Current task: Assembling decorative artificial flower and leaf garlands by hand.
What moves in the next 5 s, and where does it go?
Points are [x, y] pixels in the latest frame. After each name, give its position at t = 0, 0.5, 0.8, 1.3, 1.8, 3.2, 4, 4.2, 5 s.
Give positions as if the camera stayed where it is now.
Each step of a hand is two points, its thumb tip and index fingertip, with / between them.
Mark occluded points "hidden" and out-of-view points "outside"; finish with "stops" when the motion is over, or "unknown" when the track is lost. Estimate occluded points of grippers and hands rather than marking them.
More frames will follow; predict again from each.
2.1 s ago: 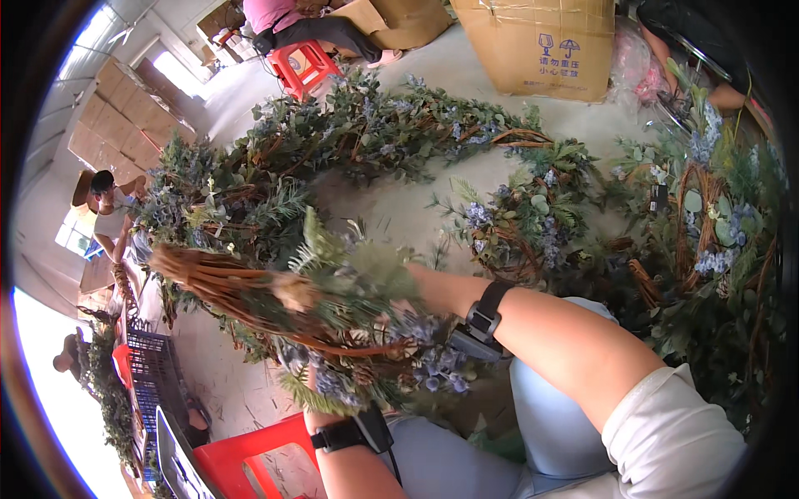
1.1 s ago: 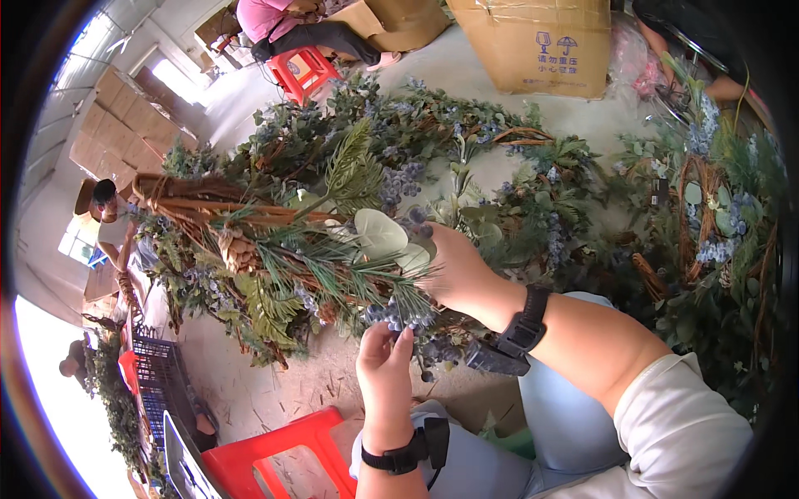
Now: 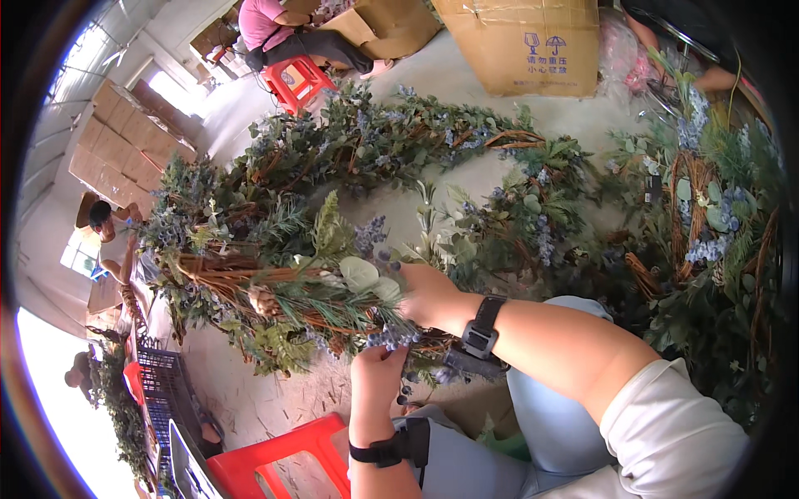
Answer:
twig cone with artificial leaves and blue berries: [340, 299] [349, 341] [339, 292] [347, 288] [318, 289] [334, 293] [247, 346] [238, 358] [250, 330]
left hand: [401, 350]/[395, 357] [439, 375]/[413, 377] [390, 350]/[401, 356] [399, 339]/[409, 333] [352, 344]/[369, 343] [367, 341]/[382, 334] [271, 390]/[286, 375] [263, 404]/[278, 380] [285, 386]/[299, 363]
right hand: [394, 301]/[387, 278] [399, 329]/[387, 308] [394, 302]/[395, 277] [401, 296]/[403, 279] [382, 321]/[389, 291] [386, 366]/[370, 322] [385, 316]/[393, 314] [374, 322]/[371, 317] [373, 320]/[340, 306]

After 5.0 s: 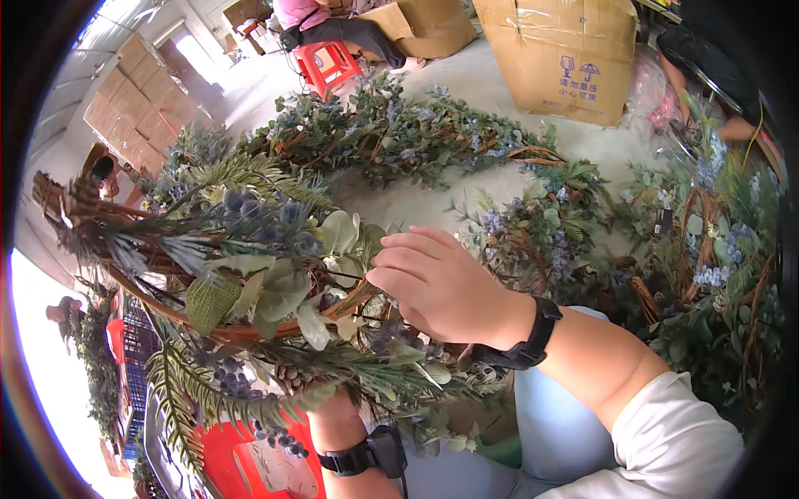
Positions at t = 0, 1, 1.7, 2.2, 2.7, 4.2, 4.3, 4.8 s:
twig cone with artificial leaves and blue berries: [268, 293] [285, 262] [302, 265] [319, 254] [263, 279] [305, 254] [303, 258] [289, 266]
left hand: [290, 359]/[308, 338] [318, 358]/[323, 342] [320, 356]/[332, 344] [332, 329]/[340, 336] [297, 348]/[303, 346] [334, 332]/[344, 330] [335, 337]/[345, 334] [318, 339]/[324, 333]
right hand: [408, 297]/[382, 277] [422, 289]/[415, 264] [436, 299]/[436, 297] [445, 238]/[443, 217] [399, 331]/[387, 324] [402, 324]/[400, 325] [407, 320]/[399, 319] [456, 236]/[425, 232]

